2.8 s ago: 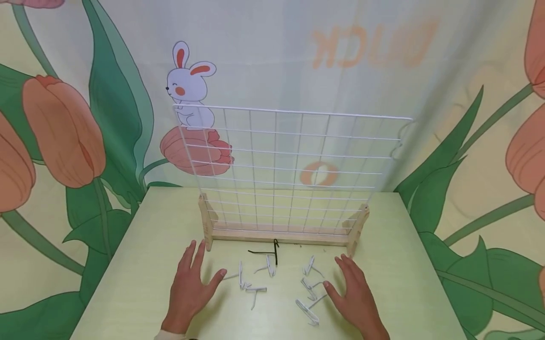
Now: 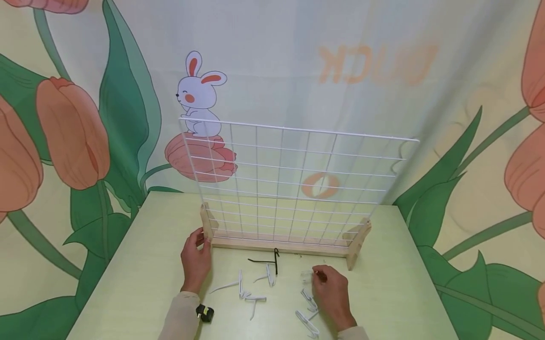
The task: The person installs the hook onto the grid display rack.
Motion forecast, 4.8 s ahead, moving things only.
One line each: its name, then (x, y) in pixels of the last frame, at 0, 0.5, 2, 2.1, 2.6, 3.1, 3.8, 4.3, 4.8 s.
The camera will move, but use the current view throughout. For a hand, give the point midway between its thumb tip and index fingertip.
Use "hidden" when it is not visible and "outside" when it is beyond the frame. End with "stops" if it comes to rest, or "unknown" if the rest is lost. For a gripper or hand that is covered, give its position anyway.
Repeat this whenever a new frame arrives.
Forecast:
small white metal hook: (309, 275) (308, 274) (332, 232) (336, 228) (347, 212) stops
right hand: (310, 263) (310, 261) (328, 231) (331, 227) (342, 212) (341, 211) (339, 221) (331, 238) (320, 258)

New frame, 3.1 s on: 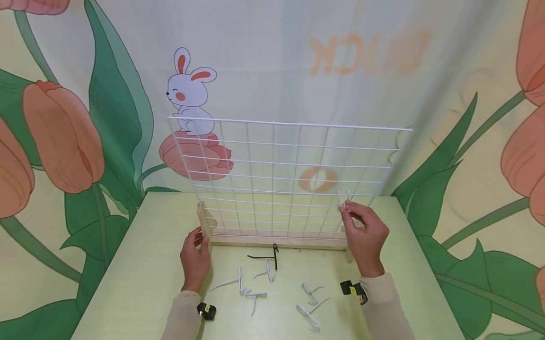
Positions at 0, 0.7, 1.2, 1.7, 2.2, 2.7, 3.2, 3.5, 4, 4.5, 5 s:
small white metal hook: (310, 292) (310, 292) (310, 292) (310, 292) (310, 292) (310, 292) (308, 292) (306, 291) (307, 289) (306, 277) (310, 266)
right hand: (338, 205) (336, 215) (329, 232) (319, 252) (312, 269) (311, 276) (308, 281) (307, 281) (308, 275) (308, 268) (309, 258)

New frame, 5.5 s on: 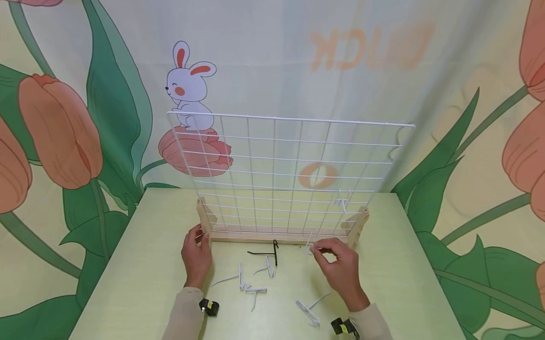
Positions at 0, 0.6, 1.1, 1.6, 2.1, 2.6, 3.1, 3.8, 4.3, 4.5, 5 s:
small white metal hook: (311, 247) (310, 224) (308, 203) stops
right hand: (310, 241) (306, 222) (304, 205) (301, 202) (300, 204) (303, 211) (310, 233) (305, 266) (310, 286) (311, 289) (310, 294)

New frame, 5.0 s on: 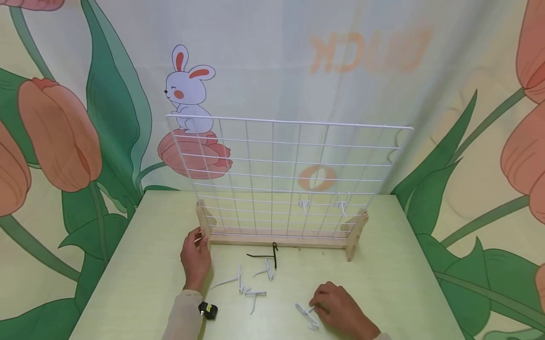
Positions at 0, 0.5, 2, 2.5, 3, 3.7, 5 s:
long white metal hook: (307, 314) (303, 305) (294, 275) (282, 250) (272, 231) (262, 205) (262, 203)
right hand: (309, 296) (308, 291) (295, 264) (285, 244) (275, 229) (264, 207) (257, 207)

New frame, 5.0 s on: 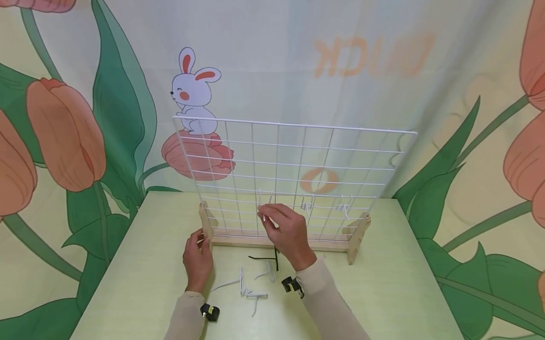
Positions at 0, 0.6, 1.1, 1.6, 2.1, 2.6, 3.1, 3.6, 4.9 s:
right hand: (260, 209) (264, 216) (268, 226) (275, 243) (277, 258) (272, 269) (270, 268) (275, 267) (279, 262)

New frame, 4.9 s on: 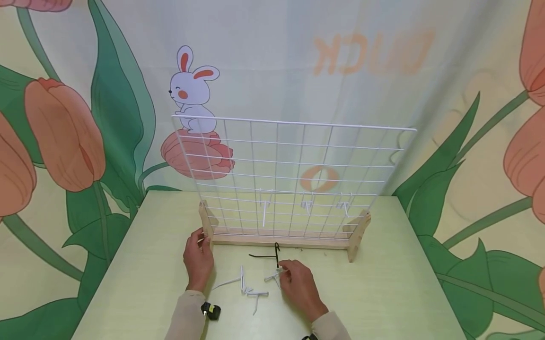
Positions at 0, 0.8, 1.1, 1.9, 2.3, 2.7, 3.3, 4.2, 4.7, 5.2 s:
small white metal hook: (276, 276) (274, 278) (273, 278) (271, 280) (272, 280) (275, 275) (275, 252) (268, 223) (252, 204) (243, 196)
right hand: (279, 260) (279, 273) (279, 273) (276, 270) (275, 268) (278, 260) (279, 245) (269, 218) (252, 206) (243, 197)

